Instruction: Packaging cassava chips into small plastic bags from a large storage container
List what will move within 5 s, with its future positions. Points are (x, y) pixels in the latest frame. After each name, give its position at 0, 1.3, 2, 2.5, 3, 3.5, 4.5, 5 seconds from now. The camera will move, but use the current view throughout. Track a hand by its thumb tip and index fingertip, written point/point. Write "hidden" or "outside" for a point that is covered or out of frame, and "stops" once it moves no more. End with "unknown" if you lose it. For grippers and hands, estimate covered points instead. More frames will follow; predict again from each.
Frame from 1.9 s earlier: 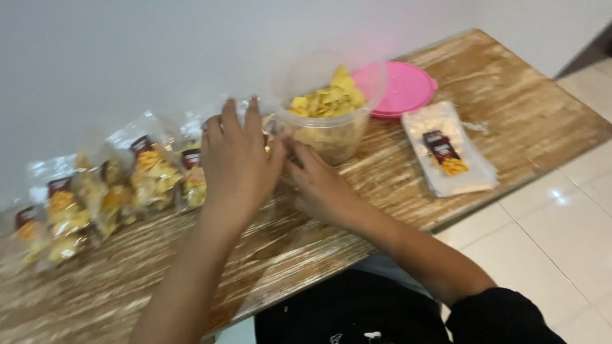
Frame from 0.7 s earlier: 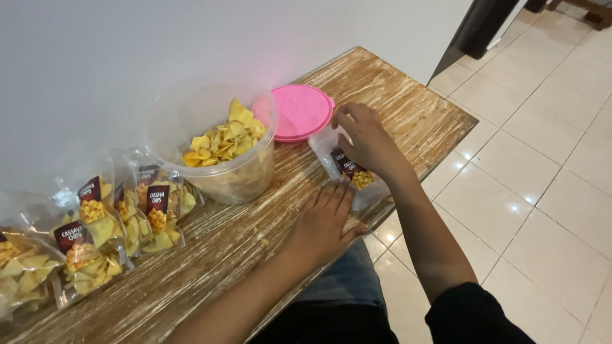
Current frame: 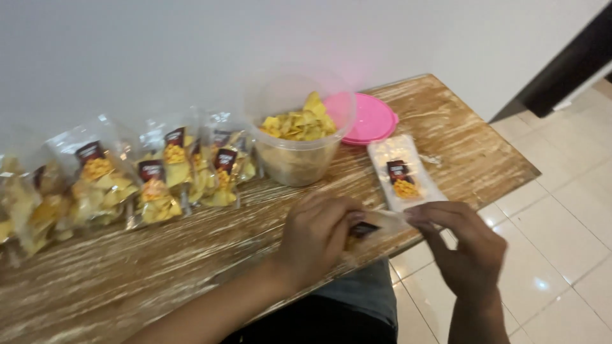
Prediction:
small clear cassava chips zip bag: (371, 232) (191, 224) (229, 213) (236, 267) (242, 245) (233, 241) (219, 246) (208, 254)
left hand: (351, 212)/(361, 211) (253, 198)/(255, 209) (290, 226)/(261, 195) (296, 239)/(312, 232) (274, 188)/(298, 203) (249, 162)/(301, 192) (230, 187)/(305, 204) (226, 207)/(311, 216)
right hand: (413, 221)/(411, 215) (260, 195)/(252, 194) (274, 197)/(276, 191) (291, 240)/(298, 230) (313, 125)/(297, 110) (322, 129)/(315, 121) (301, 110)/(291, 89) (285, 193)/(269, 169)

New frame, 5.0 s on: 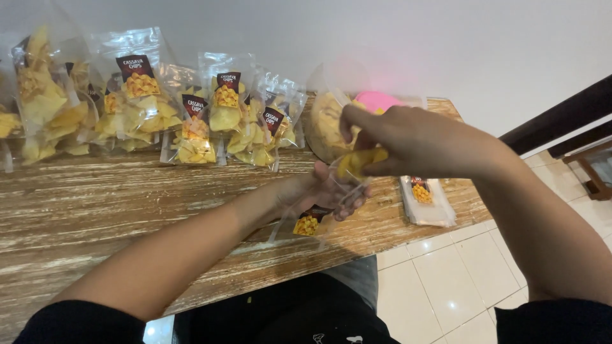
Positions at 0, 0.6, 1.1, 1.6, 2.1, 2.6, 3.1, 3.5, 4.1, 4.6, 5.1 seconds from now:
small clear cassava chips zip bag: (316, 208) (317, 203) (328, 185) (327, 201) (314, 193) (315, 185) (317, 188) (318, 192) (316, 187) (316, 187) (315, 192)
left hand: (315, 168)/(370, 198) (311, 157)/(368, 189) (327, 192)/(371, 181) (324, 172)/(377, 173) (322, 145)/(355, 163) (320, 144)/(353, 146) (322, 143)/(356, 143) (320, 146)/(354, 146) (317, 144)/(350, 146) (319, 143)/(355, 149) (328, 158)/(364, 156)
right hand: (364, 169)/(352, 142) (356, 154)/(348, 137) (359, 161)/(353, 138) (369, 178)/(355, 163) (357, 120)/(344, 91) (344, 141)/(340, 108) (365, 149)/(349, 129) (367, 138)/(357, 128) (358, 160)/(352, 138) (369, 120)/(355, 113) (394, 108)/(384, 100)

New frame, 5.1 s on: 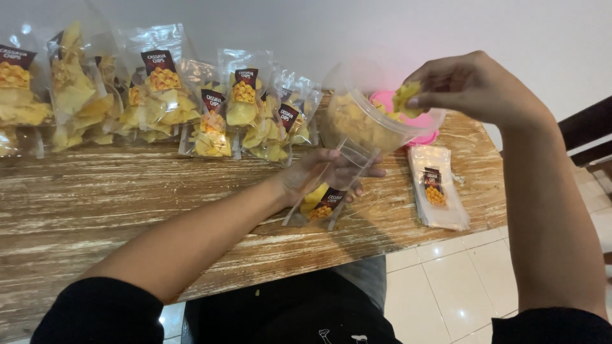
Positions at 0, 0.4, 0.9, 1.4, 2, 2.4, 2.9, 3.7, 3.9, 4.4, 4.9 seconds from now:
left hand: (343, 155)/(379, 154) (341, 163)/(384, 169) (338, 160)/(383, 163) (331, 136)/(369, 147) (327, 133)/(366, 147) (333, 141)/(369, 139) (341, 155)/(382, 156) (342, 152)/(375, 162) (342, 152)/(374, 159) (342, 148)/(370, 151) (339, 147)/(371, 150)
right hand: (412, 107)/(401, 99) (380, 157)/(371, 151) (367, 147)/(355, 138) (386, 130)/(375, 109) (384, 126)/(369, 119) (397, 111)/(389, 102) (390, 136)/(376, 123) (398, 124)/(383, 108) (386, 143)/(371, 127) (383, 156)/(355, 131) (396, 122)/(377, 113)

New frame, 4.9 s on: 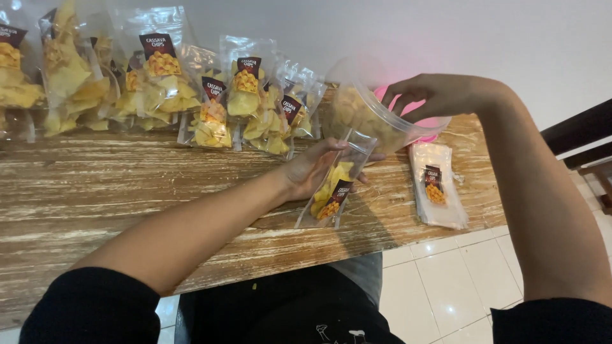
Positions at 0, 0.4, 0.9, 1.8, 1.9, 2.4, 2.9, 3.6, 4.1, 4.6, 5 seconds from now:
left hand: (345, 143)/(375, 147) (344, 142)/(376, 145) (341, 150)/(383, 147) (343, 154)/(387, 152) (342, 151)/(385, 150) (346, 137)/(370, 151) (337, 147)/(378, 149) (332, 138)/(368, 154) (332, 137)/(362, 153) (338, 134)/(365, 153) (335, 128)/(368, 145)
right hand: (402, 120)/(383, 109) (406, 110)/(393, 108) (407, 91)/(398, 85) (384, 133)/(364, 123) (393, 111)/(380, 105) (359, 147)/(352, 110) (395, 131)/(370, 115) (379, 146)/(373, 124) (364, 144)/(370, 123) (367, 137)/(369, 120) (392, 114)/(385, 109)

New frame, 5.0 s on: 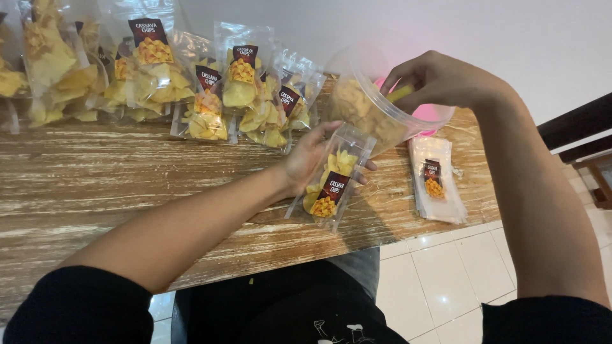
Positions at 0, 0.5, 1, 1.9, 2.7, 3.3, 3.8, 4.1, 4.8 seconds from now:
small clear cassava chips zip bag: (333, 177) (335, 174) (336, 174) (333, 179) (332, 183) (342, 161) (323, 152) (326, 147) (329, 144)
left hand: (336, 122)/(369, 140) (348, 125)/(380, 144) (348, 131)/(383, 145) (345, 124)/(384, 148) (353, 143)/(395, 150) (344, 174)/(370, 171) (302, 135)/(353, 144) (297, 129)/(356, 143) (308, 118)/(363, 133)
right hand: (395, 108)/(387, 102) (409, 79)/(409, 67) (376, 120)/(379, 99) (379, 149)/(348, 124) (367, 154)/(354, 126) (402, 79)/(421, 62) (363, 135)/(348, 89) (361, 126)/(349, 96) (374, 101)/(367, 110)

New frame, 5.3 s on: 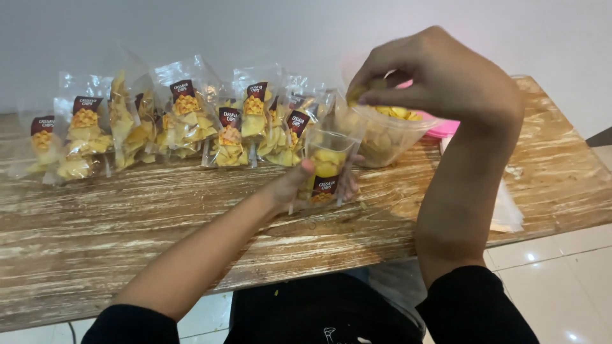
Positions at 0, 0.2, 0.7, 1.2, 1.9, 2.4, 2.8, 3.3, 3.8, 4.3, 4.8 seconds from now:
small clear cassava chips zip bag: (325, 170) (326, 172) (323, 171) (325, 168) (323, 168) (327, 171) (325, 170) (316, 166) (318, 137) (298, 136) (301, 132)
left hand: (309, 166)/(364, 163) (311, 169)/(366, 164) (304, 160)/(362, 159) (303, 158)/(362, 154) (308, 159)/(361, 159) (313, 172)/(362, 163) (309, 173)/(361, 162) (296, 161)/(352, 155) (316, 134)/(317, 118) (289, 121)/(294, 104) (281, 129)/(304, 108)
right hand: (362, 101)/(353, 97) (344, 126)/(333, 124) (362, 84)/(354, 77) (362, 131)/(344, 127) (379, 102)/(370, 98) (354, 128)/(339, 123) (338, 126)/(333, 120) (339, 151)/(329, 133) (336, 131)/(332, 123) (315, 108)/(314, 111) (324, 108)/(334, 118)

